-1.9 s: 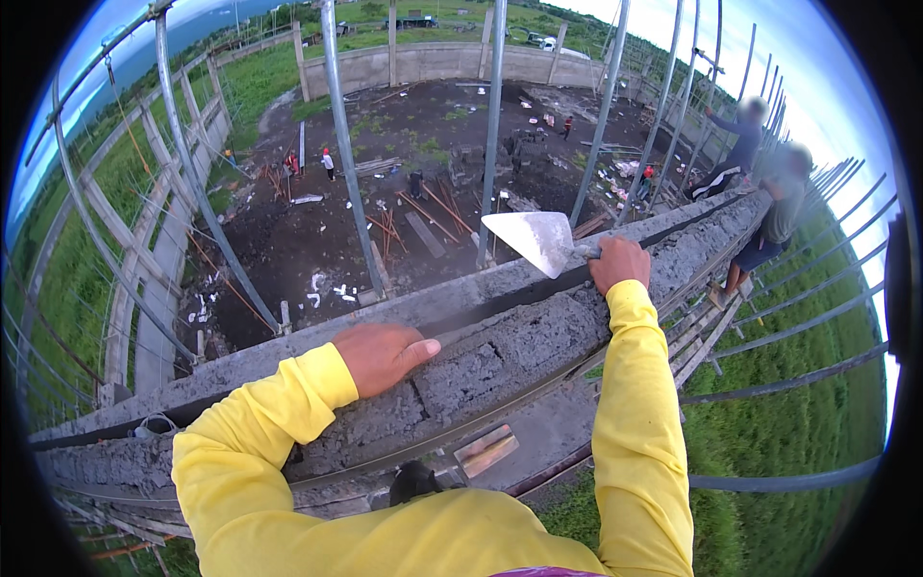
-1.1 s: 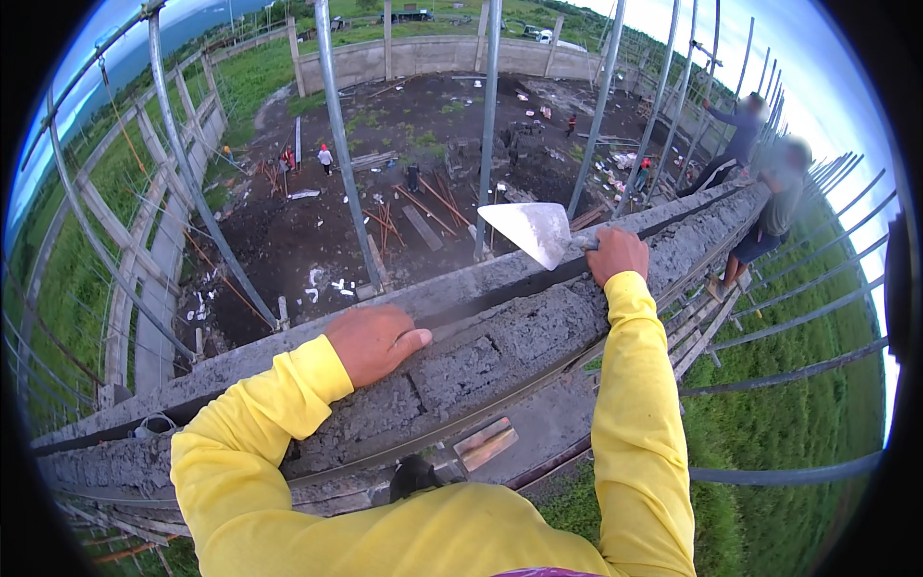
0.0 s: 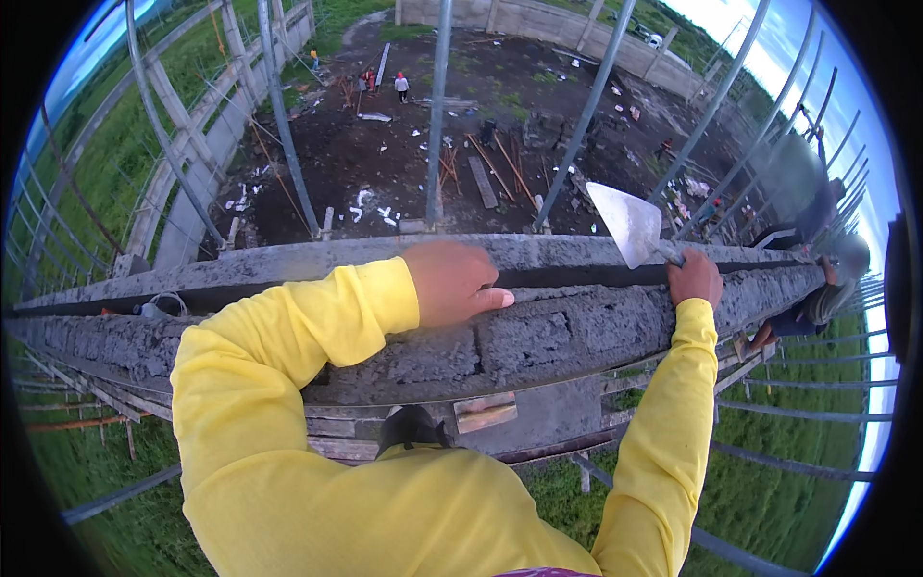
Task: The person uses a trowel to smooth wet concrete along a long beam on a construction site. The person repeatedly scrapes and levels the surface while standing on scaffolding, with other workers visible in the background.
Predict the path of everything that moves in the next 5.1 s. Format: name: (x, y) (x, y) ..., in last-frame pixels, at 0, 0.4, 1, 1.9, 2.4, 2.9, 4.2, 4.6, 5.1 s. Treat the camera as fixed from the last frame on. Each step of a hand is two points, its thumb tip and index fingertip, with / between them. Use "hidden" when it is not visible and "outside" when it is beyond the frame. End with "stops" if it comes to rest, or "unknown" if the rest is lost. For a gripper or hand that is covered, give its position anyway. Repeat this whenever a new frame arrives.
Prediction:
left hand: (508, 299)/(473, 291) (510, 296)/(478, 290) (501, 306)/(472, 291) (488, 302)/(471, 283) (492, 301)/(469, 285) stops

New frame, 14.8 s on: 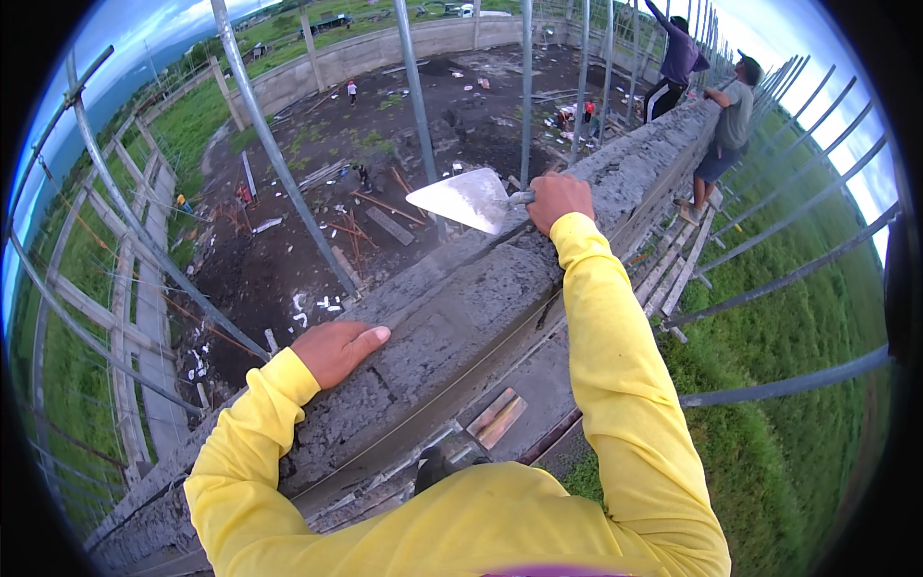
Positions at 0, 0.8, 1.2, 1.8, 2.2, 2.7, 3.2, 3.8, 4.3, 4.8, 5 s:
left hand: (384, 330)/(373, 339) (390, 331)/(371, 343) (383, 323)/(368, 322) (386, 333)/(364, 318) (387, 331)/(365, 322) (388, 330)/(366, 324) (383, 329)/(366, 325) (376, 330)/(361, 315) (382, 341)/(360, 329) stops

